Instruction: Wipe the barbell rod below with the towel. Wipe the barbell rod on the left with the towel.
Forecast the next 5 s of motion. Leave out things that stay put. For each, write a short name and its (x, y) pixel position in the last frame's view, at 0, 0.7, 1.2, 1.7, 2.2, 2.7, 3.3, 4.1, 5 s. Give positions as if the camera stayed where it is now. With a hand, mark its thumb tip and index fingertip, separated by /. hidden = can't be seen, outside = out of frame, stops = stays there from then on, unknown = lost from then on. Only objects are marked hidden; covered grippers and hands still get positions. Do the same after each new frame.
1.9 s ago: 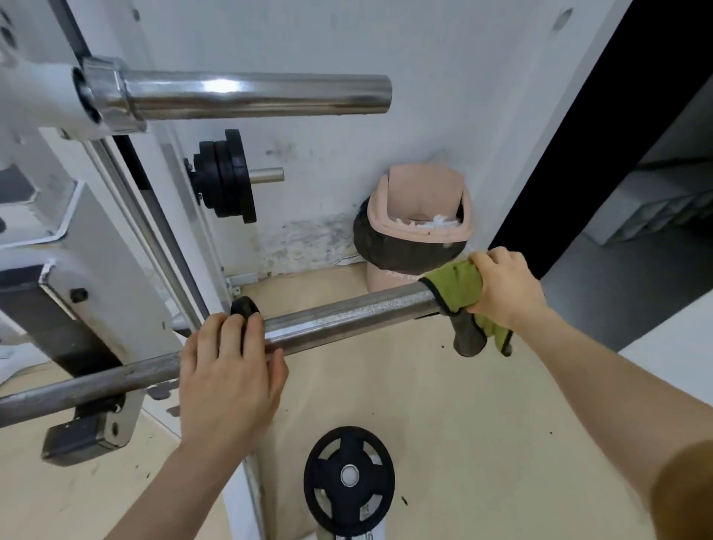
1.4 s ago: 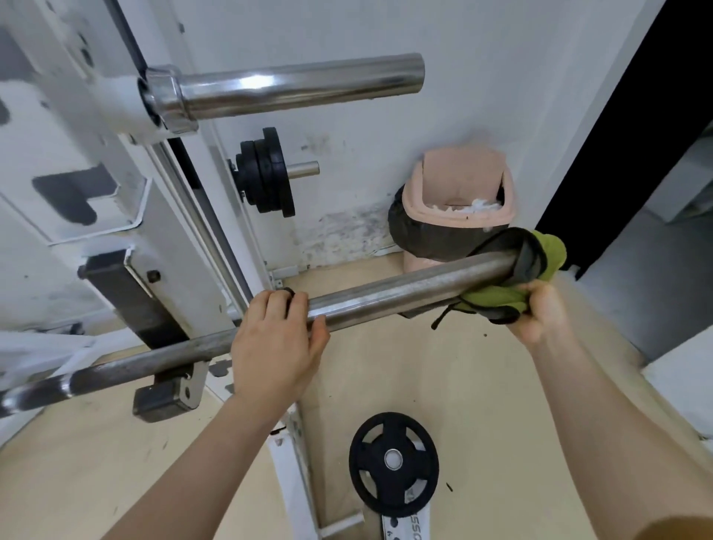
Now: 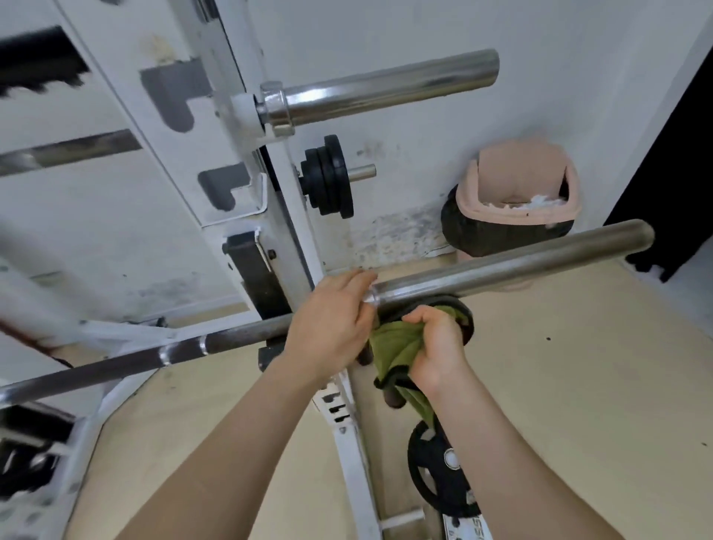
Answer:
green and grey towel: (399, 351) outside outside outside outside outside outside outside outside
left hand: (365, 295)/(372, 271) outside outside outside outside outside outside outside outside
right hand: (400, 323)/(393, 309) outside outside outside outside outside outside outside outside

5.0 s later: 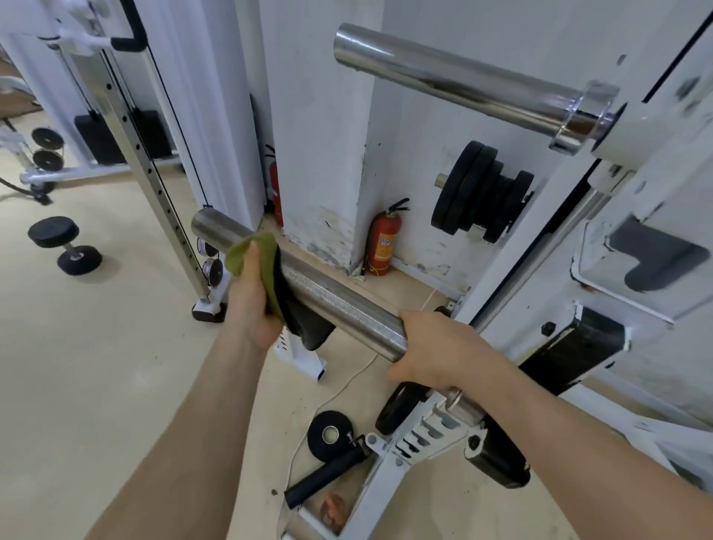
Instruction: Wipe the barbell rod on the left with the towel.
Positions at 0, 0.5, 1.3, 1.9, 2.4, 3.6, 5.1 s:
green and grey towel: (281, 292) (376, 415) (379, 291) (442, 335) (471, 394) (534, 358) (545, 427)
left hand: (264, 237)/(283, 251) (369, 331)/(378, 341) (466, 348)/(435, 352) (459, 317)/(412, 350) (478, 388)/(473, 390) (404, 296)/(379, 306) (405, 307)/(391, 310)
right hand: (389, 372)/(402, 344) (400, 377)/(412, 301) (463, 435)/(473, 381) (488, 407)/(499, 395) (529, 415)/(560, 446) (453, 397)/(453, 375) (411, 424)/(414, 427)

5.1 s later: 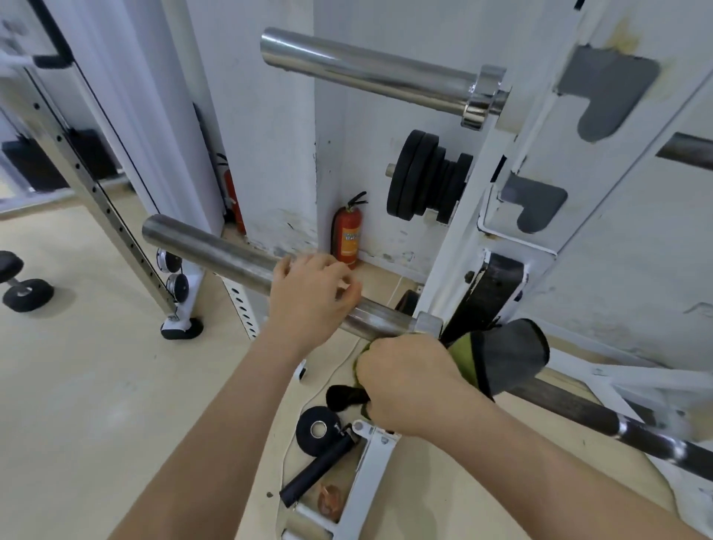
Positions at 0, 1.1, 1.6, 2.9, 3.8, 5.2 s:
green and grey towel: (477, 359) (241, 273) (440, 319) (496, 442) (535, 444) (644, 515)
left hand: (355, 280)/(344, 286) (205, 273)/(230, 240) (470, 288)/(456, 257) (498, 373)/(510, 374) (462, 388)/(474, 381) (526, 406)/(517, 394)
right hand: (368, 378)/(371, 380) (399, 342)/(396, 294) (477, 285)/(464, 268) (490, 422)/(508, 368) (494, 403)/(496, 398) (596, 438)/(592, 414)

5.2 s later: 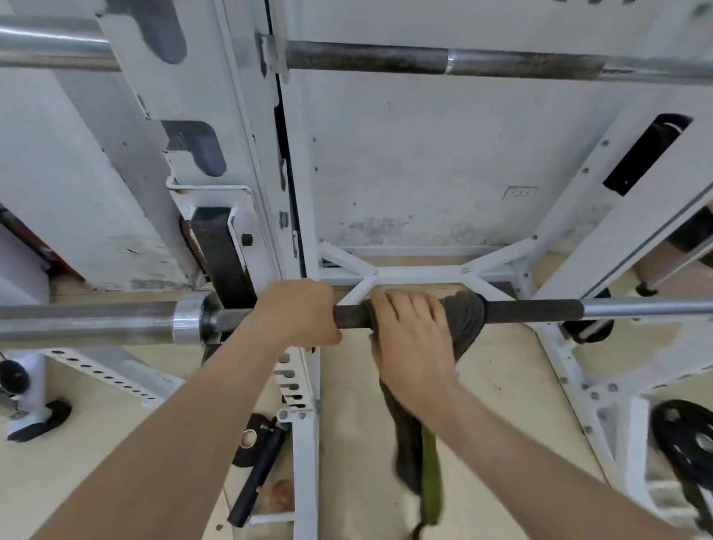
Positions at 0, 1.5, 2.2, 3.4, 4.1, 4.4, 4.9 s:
green and grey towel: (429, 373) (465, 350) (484, 344) (567, 333) (668, 338) outside outside
left hand: (331, 332)/(321, 325) (329, 330)/(321, 327) (408, 337)/(399, 332) (406, 320)/(400, 319) (663, 312)/(635, 269) outside outside
right hand: (386, 332)/(379, 314) (480, 316)/(491, 307) (500, 319)/(510, 316) (472, 314)/(473, 309) (665, 315)/(622, 297) outside outside

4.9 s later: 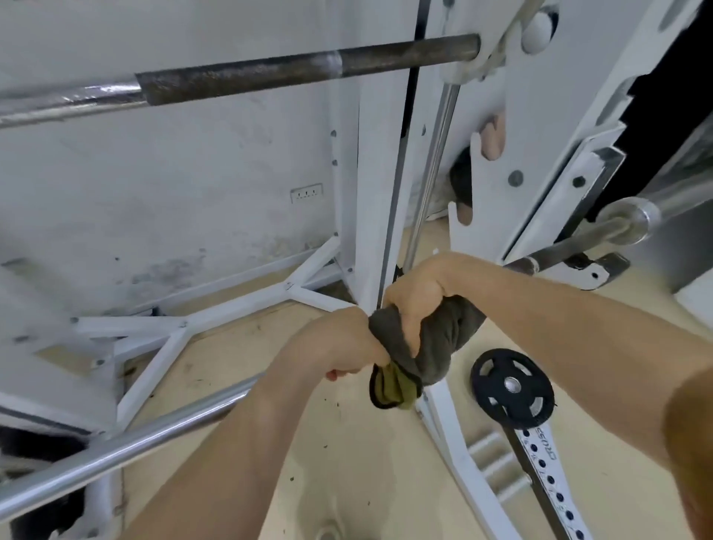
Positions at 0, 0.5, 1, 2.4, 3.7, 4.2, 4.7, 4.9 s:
green and grey towel: (426, 347) (413, 372) (479, 341) (556, 274) (464, 309) (459, 350) (472, 321) (446, 346)
left hand: (379, 356)/(367, 359) (368, 336)/(363, 349) (361, 339)/(357, 348) (460, 313)/(451, 291) (537, 265)/(516, 267) (430, 284)/(392, 310) (451, 278)/(432, 304) (407, 282)/(397, 325)
right hand: (411, 354)/(404, 347) (381, 336)/(381, 323) (456, 322)/(457, 305) (501, 297)/(480, 281) (550, 240)/(525, 234) (520, 255)/(522, 271) (506, 249)/(487, 245) (503, 246)/(486, 253)

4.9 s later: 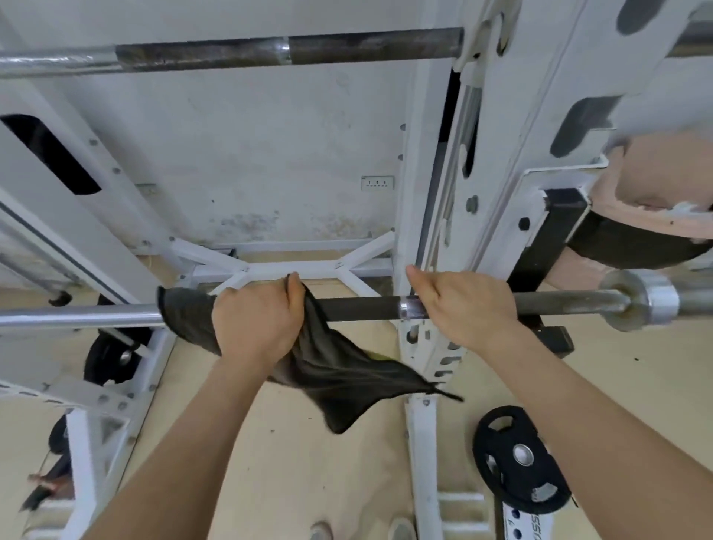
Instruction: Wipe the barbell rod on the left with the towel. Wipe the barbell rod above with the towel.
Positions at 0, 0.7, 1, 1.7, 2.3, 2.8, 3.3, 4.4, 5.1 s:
green and grey towel: (312, 351) (298, 335) (251, 348) (124, 371) outside outside (133, 134) (31, 147) outside
left hand: (287, 275)/(276, 313) (263, 286)/(247, 316) (262, 281)/(253, 301) (82, 190)/(91, 198) outside outside (140, 82)/(132, 58) (24, 80)/(43, 74) outside
right hand: (413, 273)/(406, 277) (400, 291)/(414, 309) (339, 295)/(360, 322) (121, 271)/(130, 258) outside outside (158, 62)/(155, 60) (37, 85)/(17, 39) outside

